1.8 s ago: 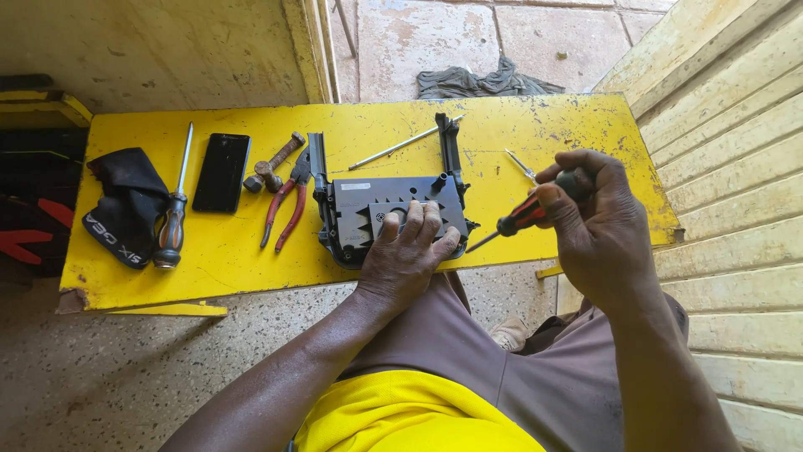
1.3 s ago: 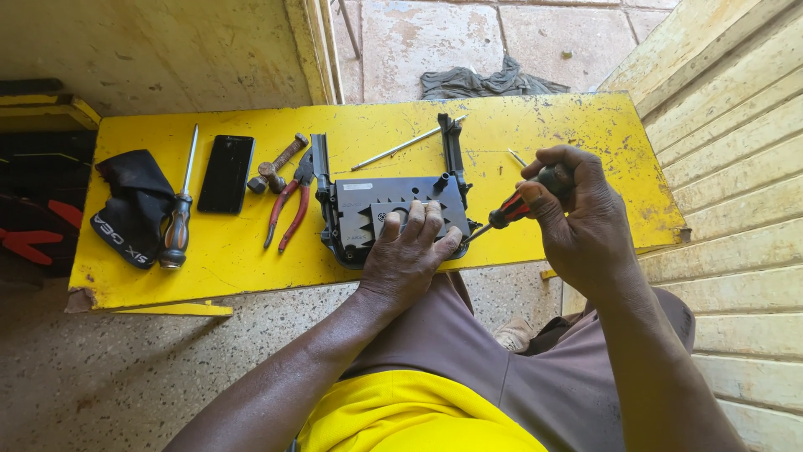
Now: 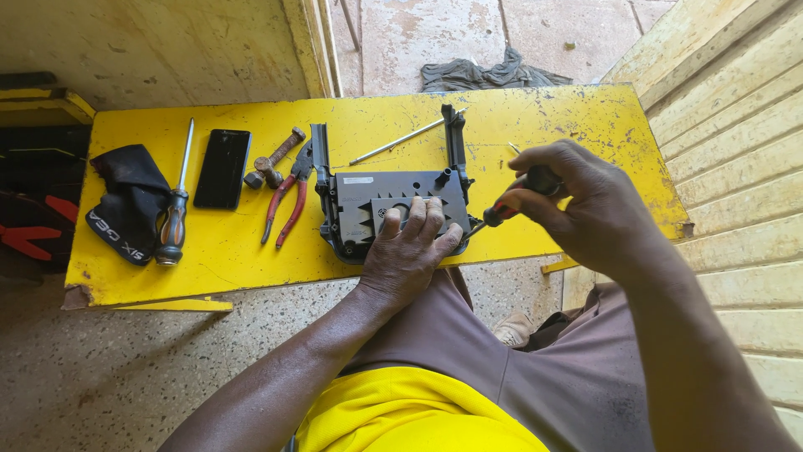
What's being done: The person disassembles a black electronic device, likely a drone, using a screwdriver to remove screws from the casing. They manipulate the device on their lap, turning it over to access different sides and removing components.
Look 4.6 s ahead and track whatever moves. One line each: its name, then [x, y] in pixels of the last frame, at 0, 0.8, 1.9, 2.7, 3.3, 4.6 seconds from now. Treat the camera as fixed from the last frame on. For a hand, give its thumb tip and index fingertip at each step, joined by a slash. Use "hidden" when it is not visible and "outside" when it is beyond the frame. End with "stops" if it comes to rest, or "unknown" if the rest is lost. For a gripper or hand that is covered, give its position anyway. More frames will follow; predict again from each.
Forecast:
right hand: [508, 201]/[513, 169] [513, 181]/[523, 123] [498, 170]/[540, 174] [507, 216]/[501, 165] [498, 220]/[525, 162] [485, 200]/[503, 180]

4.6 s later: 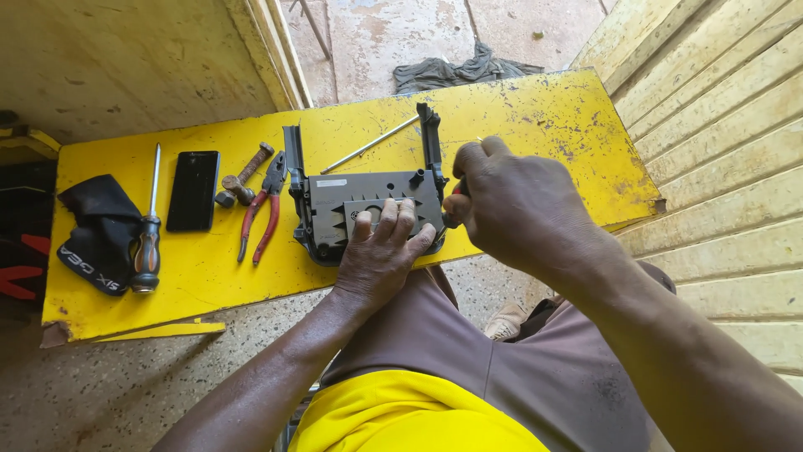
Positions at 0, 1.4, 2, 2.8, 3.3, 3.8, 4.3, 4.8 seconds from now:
red and black handled screwdriver: [457, 203] [563, 244] [568, 242] [570, 249] [541, 258] [531, 266] [521, 270] [521, 271]
left hand: [405, 239]/[428, 224] [404, 248]/[422, 224] [460, 151]/[463, 152] [435, 155]/[431, 154] [317, 262]/[315, 255] [316, 267]/[312, 259] [324, 275]/[320, 262] [320, 269]/[314, 259]
right hand: [444, 199]/[461, 177] [617, 254]/[596, 247] [618, 254]/[602, 246] [619, 256]/[604, 250] [596, 255]/[580, 251] [584, 260]/[569, 256] [571, 262]/[558, 257] [571, 262]/[556, 258]

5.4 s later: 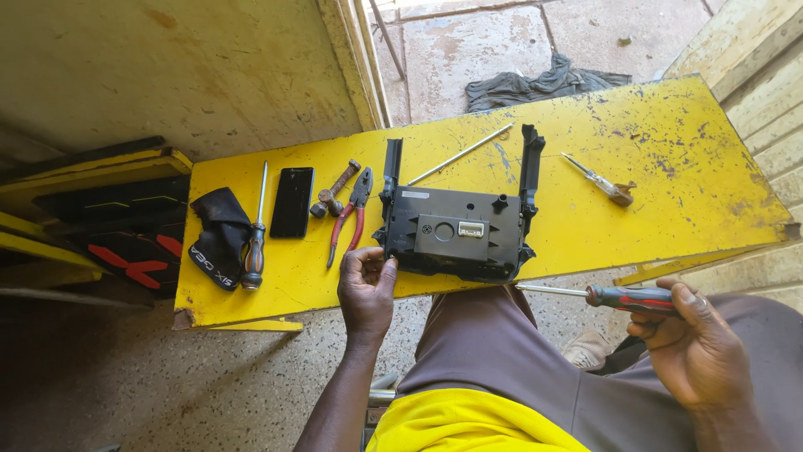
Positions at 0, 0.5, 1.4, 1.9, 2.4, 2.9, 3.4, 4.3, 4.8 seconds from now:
red and black handled screwdriver: [612, 296] [565, 255] [398, 205] [393, 204] [368, 210] [360, 210] [364, 192] [382, 206] [379, 211]
left hand: [393, 261]/[380, 253] [391, 252]/[387, 250] [384, 250]/[382, 245] [390, 248]/[387, 243] [387, 244]/[385, 242] [389, 245]/[386, 243] [390, 246]/[386, 242] [393, 245]/[384, 229] [379, 221]/[392, 233]
right hand: [682, 290]/[663, 284] [618, 258]/[638, 222] [408, 200]/[405, 155] [409, 194]/[390, 156] [387, 195]/[354, 195] [368, 198]/[338, 189] [337, 209]/[350, 162] [382, 224]/[368, 171] [374, 219]/[360, 184]

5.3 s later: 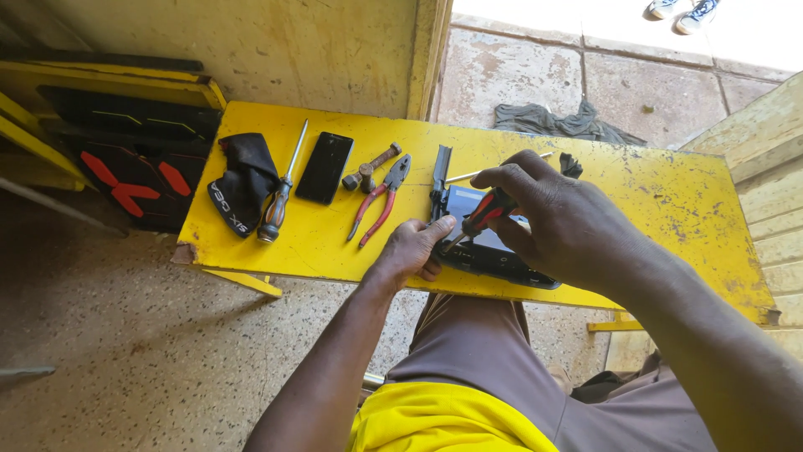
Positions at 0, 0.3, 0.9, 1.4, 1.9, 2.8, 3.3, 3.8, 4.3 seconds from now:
left hand: [451, 215]/[441, 236] [452, 218]/[439, 239] [452, 217]/[440, 234] [453, 220]/[435, 226] [455, 221]/[444, 229] [454, 222]/[443, 229] [455, 222]/[433, 221] stops
right hand: [492, 218]/[477, 180] [493, 220]/[473, 187] [480, 215]/[468, 161] [491, 225]/[480, 187] [500, 212]/[470, 172] [500, 213]/[477, 179] [464, 186]/[506, 180] [456, 214]/[477, 168] [510, 221]/[500, 172]

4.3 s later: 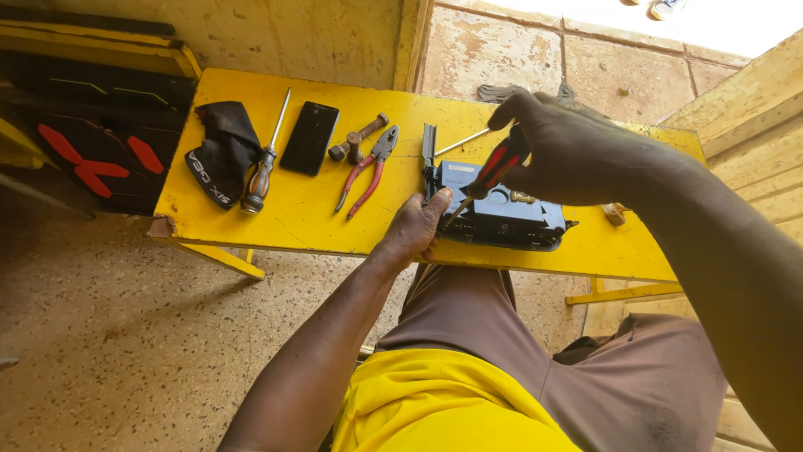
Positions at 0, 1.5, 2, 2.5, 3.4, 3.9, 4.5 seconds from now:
black plastic electronic device: [499, 205] [513, 202] [537, 197] [539, 199] [508, 215] [512, 199] [512, 199]
red and black handled screwdriver: [491, 173] [559, 147] [619, 143] [629, 145] [680, 268] [716, 274] [711, 271]
left hand: [448, 189]/[420, 191] [479, 178]/[447, 184] [532, 168]/[501, 188] [537, 171]/[511, 193] [443, 202]/[460, 235] [533, 174]/[520, 168] [630, 155]/[628, 172]
right hand: [504, 177]/[494, 129] [570, 102]/[591, 89] [643, 91]/[659, 86] [665, 91]/[674, 81] [713, 296]/[687, 276] [743, 310]/[727, 289] [739, 308]/[727, 290]

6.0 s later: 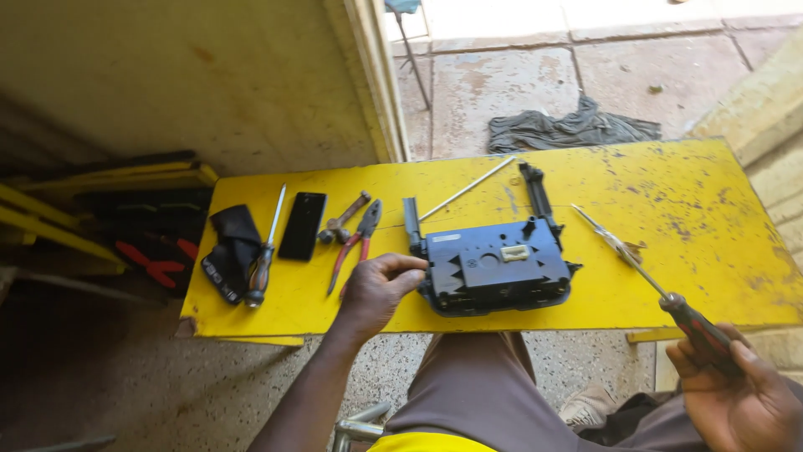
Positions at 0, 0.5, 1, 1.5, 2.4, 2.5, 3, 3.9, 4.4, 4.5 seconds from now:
red and black handled screwdriver: [685, 316] [642, 322] [630, 337] [617, 336] [610, 337] [610, 336] [605, 333] [577, 382] [515, 391] [511, 396]
left hand: [423, 273]/[428, 264] [423, 277]/[426, 277] [413, 264]/[417, 256] [417, 245]/[419, 238] [420, 250]/[418, 249] [420, 249]/[419, 249] [422, 256]/[421, 252] [441, 294]/[448, 286] [476, 328]/[476, 298] [471, 336]/[480, 289]
right hand: [740, 349]/[722, 327] [703, 349]/[674, 327] [691, 363]/[664, 339] [684, 362]/[658, 339] [675, 363]/[651, 338] [674, 364]/[652, 339] [667, 361]/[647, 335] [603, 321]/[591, 296] [485, 337]/[480, 318] [480, 345]/[474, 337]

